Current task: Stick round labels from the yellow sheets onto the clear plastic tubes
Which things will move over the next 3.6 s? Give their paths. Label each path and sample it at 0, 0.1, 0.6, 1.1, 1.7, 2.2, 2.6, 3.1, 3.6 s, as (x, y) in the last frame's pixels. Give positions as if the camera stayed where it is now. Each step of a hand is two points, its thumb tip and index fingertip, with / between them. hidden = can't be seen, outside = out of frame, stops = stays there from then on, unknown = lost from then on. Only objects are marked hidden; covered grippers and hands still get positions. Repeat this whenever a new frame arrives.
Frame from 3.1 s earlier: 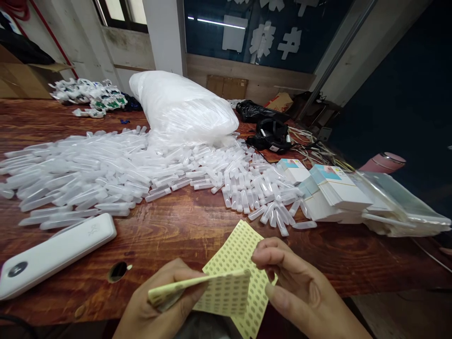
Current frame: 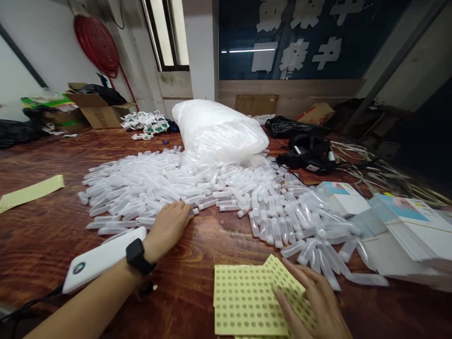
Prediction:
clear plastic tube: hidden (192, 211) (255, 335) outside (225, 334) outside outside outside outside
left hand: (195, 212)/(191, 217) (199, 217)/(197, 222) outside/(264, 338) outside (257, 337)/(262, 316) outside outside outside outside

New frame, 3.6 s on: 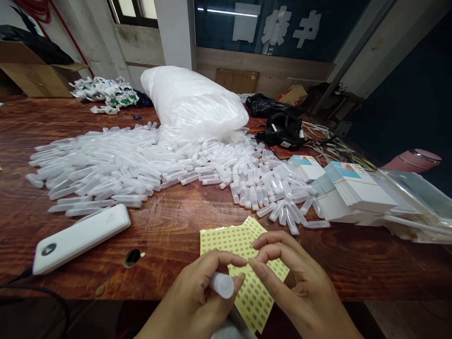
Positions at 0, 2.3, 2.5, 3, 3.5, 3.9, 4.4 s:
clear plastic tube: hidden hidden (179, 186) (220, 265) (222, 268) (201, 239) (204, 244)
left hand: (242, 275)/(247, 271) (197, 180)/(198, 172) (190, 193)/(192, 188) (226, 276)/(227, 265) (224, 272)/(225, 262) (195, 228)/(204, 237) (197, 235)/(207, 240)

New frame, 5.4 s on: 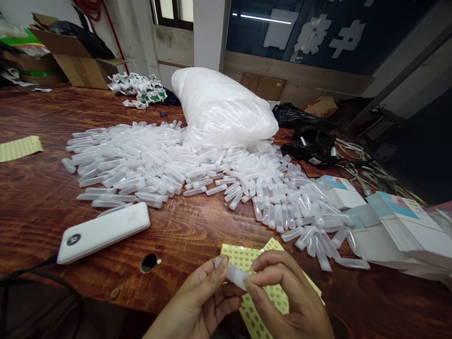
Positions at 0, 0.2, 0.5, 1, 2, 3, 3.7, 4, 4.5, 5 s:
clear plastic tube: (233, 273) (233, 274) (214, 259) hidden hidden hidden hidden hidden hidden hidden
clear plastic tube: hidden hidden hidden hidden (235, 279) (236, 277) (242, 293) (242, 293) (246, 296) (244, 296)
left hand: (230, 264)/(233, 262) (229, 265)/(231, 264) (214, 244)/(215, 246) (204, 195)/(202, 191) (243, 286)/(243, 285) (244, 284)/(242, 287) (250, 300)/(257, 296) (247, 302)/(256, 295) (254, 305)/(262, 297) (253, 306)/(258, 295)
right hand: (250, 280)/(252, 285) (245, 269)/(243, 263) (254, 248)/(244, 248) (245, 238)/(241, 240) (232, 242)/(236, 249) (237, 234)/(241, 245) (256, 284)/(267, 296) (256, 286)/(269, 300) (252, 275)/(248, 274) (267, 303)/(271, 298)

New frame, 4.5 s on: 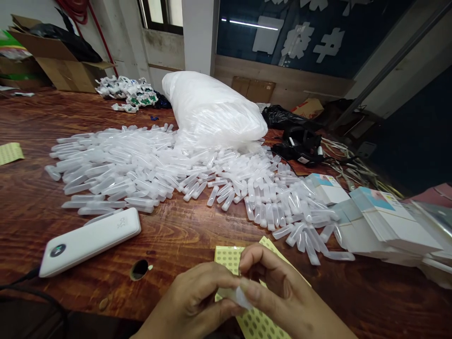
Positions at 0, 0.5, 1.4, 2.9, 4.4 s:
clear plastic tube: (235, 296) (234, 295) (235, 309) (240, 320) hidden
left hand: (243, 304)/(251, 295) (241, 304)/(247, 293) (244, 322)/(251, 305) (256, 338)/(256, 322) (207, 205)/(204, 203)
right hand: (240, 274)/(238, 273) (254, 300)/(257, 295) (247, 313)/(257, 313) (253, 320)/(257, 323) (231, 250)/(230, 250)

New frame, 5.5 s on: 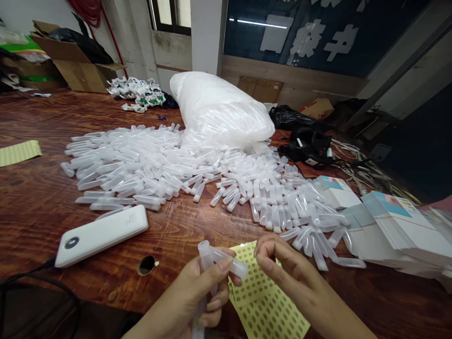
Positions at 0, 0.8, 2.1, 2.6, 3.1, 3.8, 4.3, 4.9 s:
folded yellow label sheet: (253, 273) (253, 273) (253, 273) (254, 273) (251, 283) (259, 286) stops
bunch of clear plastic tubes: (214, 268) (221, 283) (213, 284) (215, 191) (220, 207) (238, 278) (238, 277) (235, 285)
left hand: (235, 258)/(232, 274) (240, 276)/(250, 308) (232, 268)/(234, 291) (221, 195)/(217, 193) (224, 219)/(225, 216) (233, 293)/(236, 283) (236, 285)/(233, 283) (244, 291)/(231, 298)
right hand: (259, 254)/(261, 272) (261, 285)/(257, 302) (266, 258)/(256, 256) (255, 262)/(244, 231) (248, 265)/(242, 241) (245, 253)/(245, 255) (252, 242)/(257, 254) (266, 276)/(271, 289)

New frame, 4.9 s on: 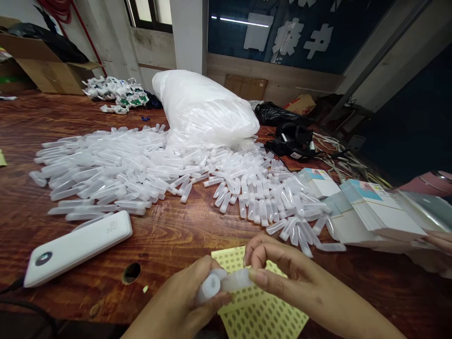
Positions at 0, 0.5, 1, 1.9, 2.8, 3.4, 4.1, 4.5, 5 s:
bunch of clear plastic tubes: (221, 283) (222, 286) (219, 286) (224, 294) (212, 185) (216, 186) (227, 262) (224, 266) (220, 282)
left hand: (231, 288)/(219, 297) (232, 289)/(219, 299) (228, 290)/(222, 300) (241, 302)/(236, 299) (218, 190)/(211, 189) (223, 195)/(217, 196) (230, 273)/(229, 278) (237, 270)/(233, 275) (236, 285)/(243, 281)
right hand: (248, 271)/(254, 282) (248, 272)/(258, 284) (246, 263)/(253, 272) (243, 299)/(231, 289) (267, 253)/(254, 257) (241, 247)/(239, 248) (237, 240)/(239, 248) (252, 241)/(259, 255) (254, 266)/(261, 277)

